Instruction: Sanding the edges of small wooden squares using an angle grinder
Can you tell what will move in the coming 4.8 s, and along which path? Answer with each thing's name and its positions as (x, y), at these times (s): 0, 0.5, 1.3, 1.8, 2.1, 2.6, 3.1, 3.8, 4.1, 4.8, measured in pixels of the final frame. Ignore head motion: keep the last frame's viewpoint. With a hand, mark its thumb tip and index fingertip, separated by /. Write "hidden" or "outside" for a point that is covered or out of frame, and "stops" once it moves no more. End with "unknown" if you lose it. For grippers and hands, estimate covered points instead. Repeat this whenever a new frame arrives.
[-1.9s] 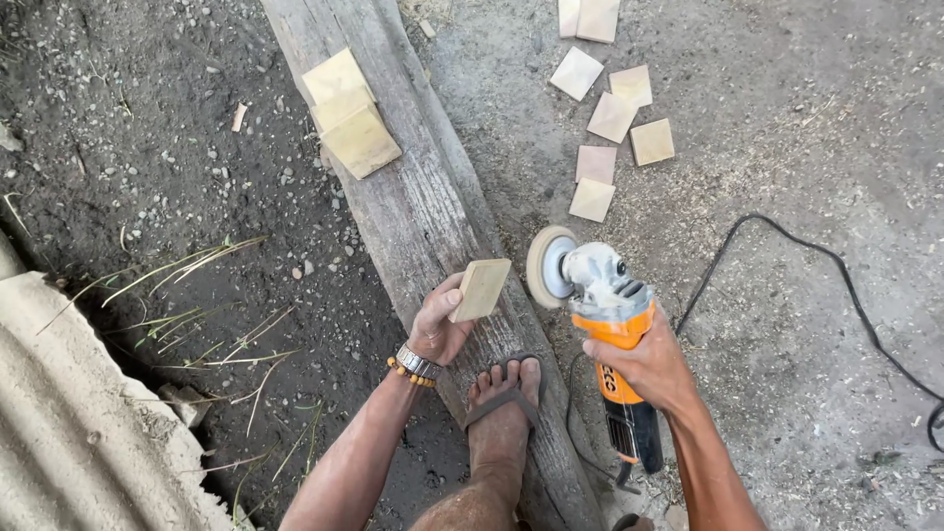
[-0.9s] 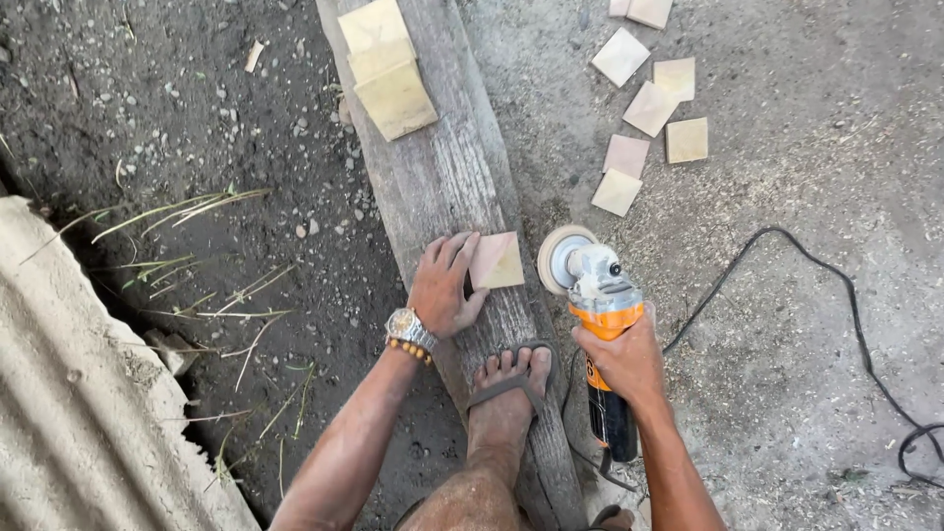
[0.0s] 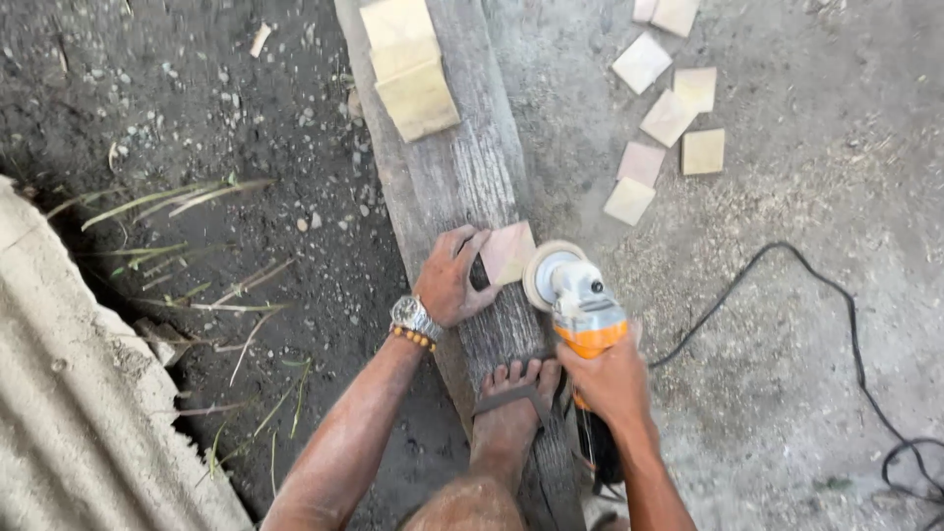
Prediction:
orange angle grinder: (592, 335) (575, 328) (590, 342) (573, 316) (585, 341) (622, 356) (611, 316) (648, 363) (631, 348) (678, 355)
pinkish wooden square: (507, 252) (505, 253) (505, 256) (498, 259) (505, 259) (507, 255) (518, 261) (532, 260) (533, 289) (553, 306)
left hand: (495, 284)/(485, 231) (494, 289)/(486, 235) (491, 292)/(484, 238) (492, 291)/(483, 236) (493, 291)/(486, 238) (506, 295)/(489, 227) (507, 292)/(514, 231) (531, 297)/(525, 241) (529, 285)/(564, 255) (538, 350)/(557, 281)
right hand: (555, 350)/(595, 334) (540, 339)/(590, 323) (556, 356)/(597, 343) (549, 333)/(577, 318) (549, 355)/(592, 344) (594, 366)/(615, 348) (604, 306)/(592, 302) (636, 371)/(625, 342) (601, 376)/(618, 320) (649, 378)/(669, 336)

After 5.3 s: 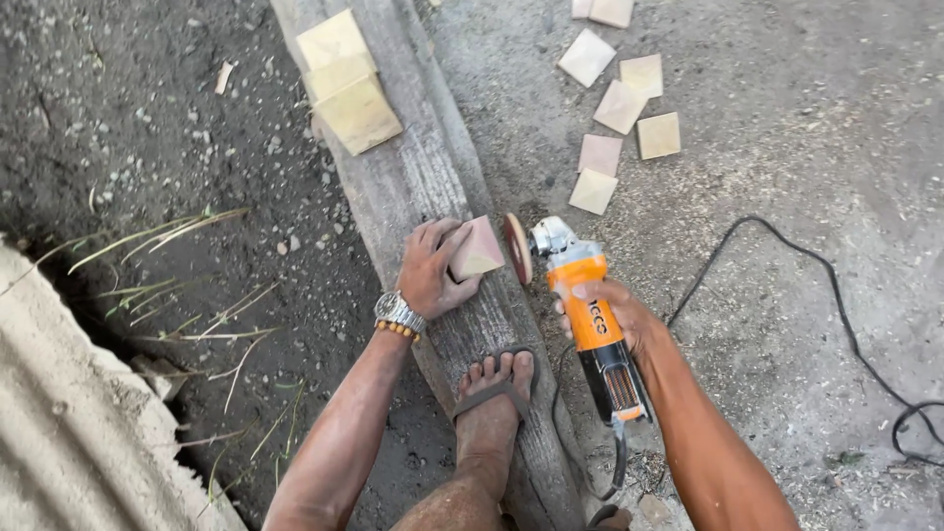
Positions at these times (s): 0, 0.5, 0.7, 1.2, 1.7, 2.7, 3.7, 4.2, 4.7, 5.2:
orange angle grinder: (586, 302) (577, 293) (581, 308) (614, 336) (571, 317) (538, 313) (535, 317) (541, 324) (541, 305) (545, 319)
left hand: (477, 277)/(470, 225) (474, 277)/(471, 225) (475, 277)/(472, 225) (494, 277)/(444, 212) (476, 283)/(447, 225) (466, 291)/(453, 236) stops
right hand: (576, 290)/(561, 287) (569, 287)/(555, 280) (571, 307)/(558, 298) (606, 334)/(597, 325) (535, 332)/(581, 315) (507, 330)/(552, 313) (500, 332)/(550, 315) (509, 336)/(552, 325) (509, 319)/(551, 299) (514, 334)/(557, 318)

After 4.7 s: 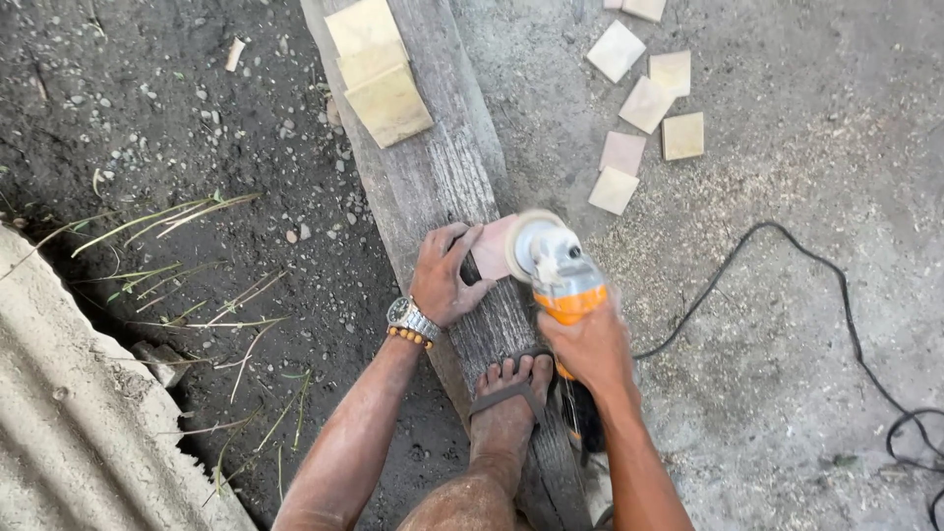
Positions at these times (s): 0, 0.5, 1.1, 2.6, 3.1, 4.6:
orange angle grinder: (572, 302) (577, 316) (579, 317) (612, 319) (649, 340) (671, 340)
pinkish wooden square: (493, 248) (496, 247) (495, 244) (507, 247) (531, 250) (614, 143)
pale yellow wooden square: (389, 108) (389, 108) (389, 108) (389, 108) (389, 108) (478, 231)
left hand: (489, 285)/(479, 228) (487, 281)/(480, 229) (489, 282)/(481, 226) (512, 281)/(509, 217) (533, 265)/(538, 230) (508, 288)/(481, 244)
right hand: (540, 314)/(581, 296) (545, 330)/(587, 315) (550, 331)/(587, 317) (605, 317)/(590, 310) (611, 361)/(626, 313) (639, 345)/(668, 325)

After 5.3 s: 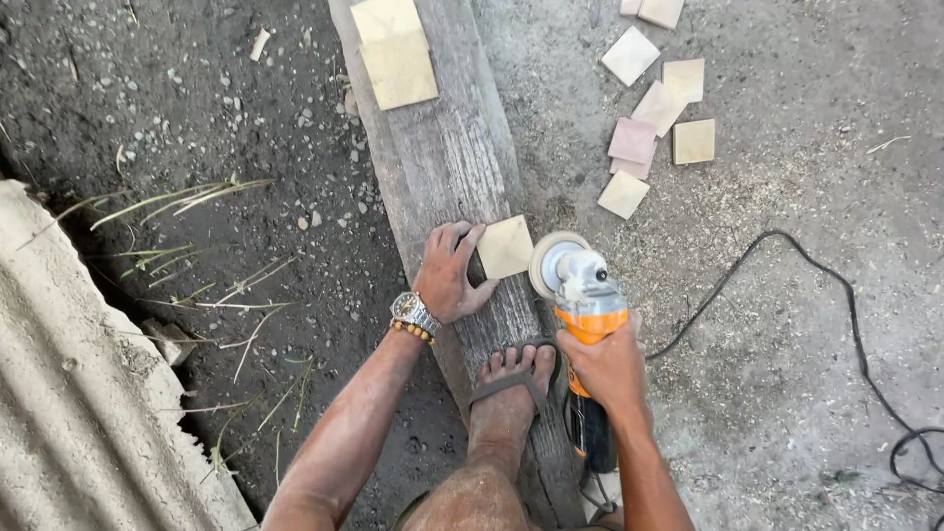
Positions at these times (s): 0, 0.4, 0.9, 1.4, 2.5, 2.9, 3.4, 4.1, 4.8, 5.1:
orange angle grinder: (593, 323) (581, 323) (564, 322) (579, 321) (597, 347) (570, 330) (579, 331) (604, 317) (597, 306) (607, 334)
right hand: (562, 338)/(592, 328) (545, 333)/(590, 320) (532, 330)/(574, 318) (544, 331)/(589, 318) (564, 356)/(604, 347) (542, 340)/(580, 332) (544, 343)/(585, 334) (574, 325)/(597, 318) (590, 297)/(576, 289) (597, 330)/(581, 321)

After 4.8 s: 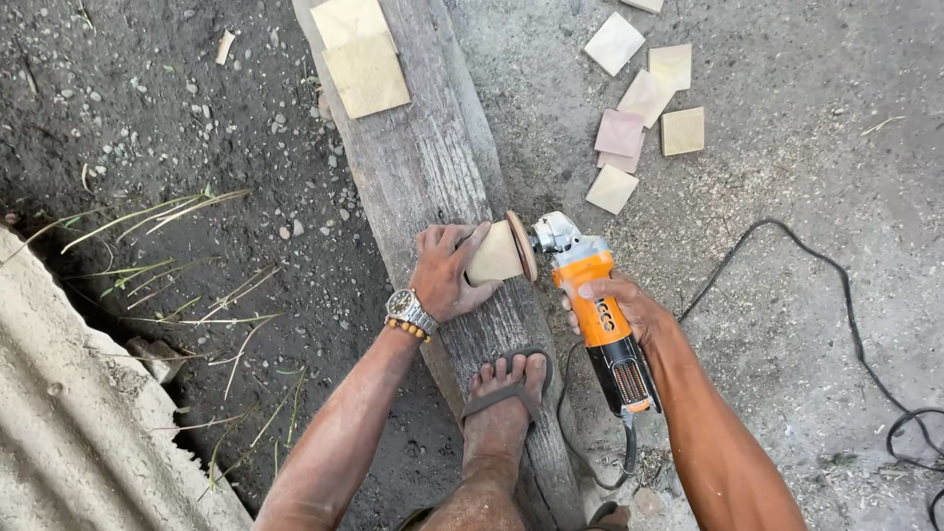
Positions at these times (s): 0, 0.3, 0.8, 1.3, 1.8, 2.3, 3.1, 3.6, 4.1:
orange angle grinder: (593, 301) (603, 328) (625, 340) (648, 322) (596, 321) (574, 318) (567, 321) (576, 320) (586, 337)
pale yellow wooden square: (494, 254) (494, 250) (513, 265) (474, 236) (497, 241) (497, 249) (494, 251) (497, 256) (504, 254)
left hand: (494, 282)/(489, 224) (495, 280)/(489, 221) (510, 260)/(517, 234) (502, 257)/(449, 224) (485, 272)/(479, 214) (484, 282)/(478, 228) stops
right hand: (585, 293)/(571, 284) (593, 325)/(577, 316) (585, 364)/(607, 299) (619, 332)/(638, 309) (560, 333)/(606, 316) (536, 325)/(581, 313) (530, 333)/(580, 319) (539, 331)/(587, 315) (552, 345)/(597, 331)

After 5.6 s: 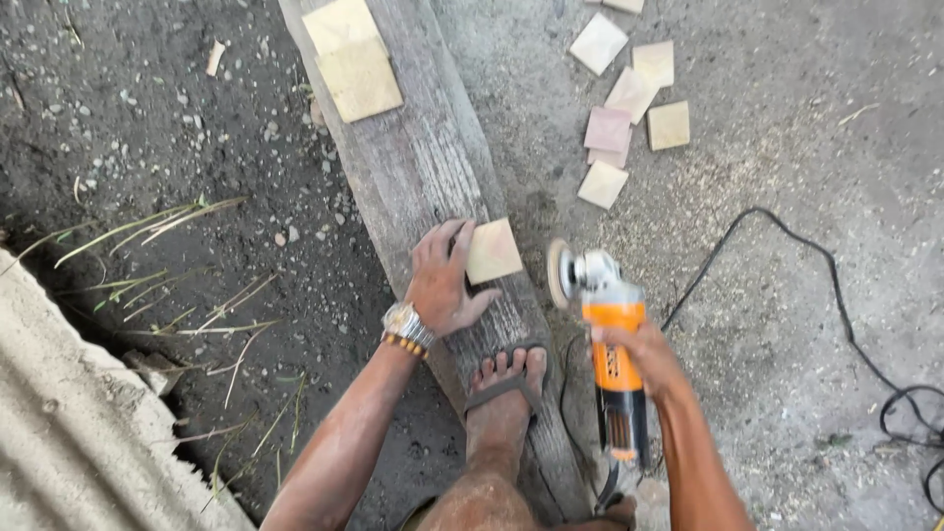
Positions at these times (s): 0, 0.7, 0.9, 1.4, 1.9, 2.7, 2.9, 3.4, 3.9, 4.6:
orange angle grinder: (615, 336) (602, 328) (615, 360) (635, 329) (625, 319) (555, 321) (563, 323) (566, 329) (561, 314) (562, 318)
pale yellow wooden square: (491, 251) (493, 249) (492, 249) (508, 268) (491, 246) (481, 253) (484, 252) (487, 257) stops
left hand: (502, 291)/(474, 221) (493, 276)/(486, 221) (493, 280)/(489, 227) (474, 268)/(502, 245) (487, 274)/(463, 228) (474, 288)/(466, 237) (475, 287)/(465, 236) (479, 292)/(469, 241) stops
right hand: (594, 337)/(600, 320) (594, 324)/(581, 319) (606, 350)/(596, 338) (597, 346)/(612, 304) (593, 338)/(619, 310) (521, 331)/(569, 315) (533, 330)/(568, 316) (534, 341)/(578, 325) (527, 327)/(576, 311) (524, 334)/(571, 319)

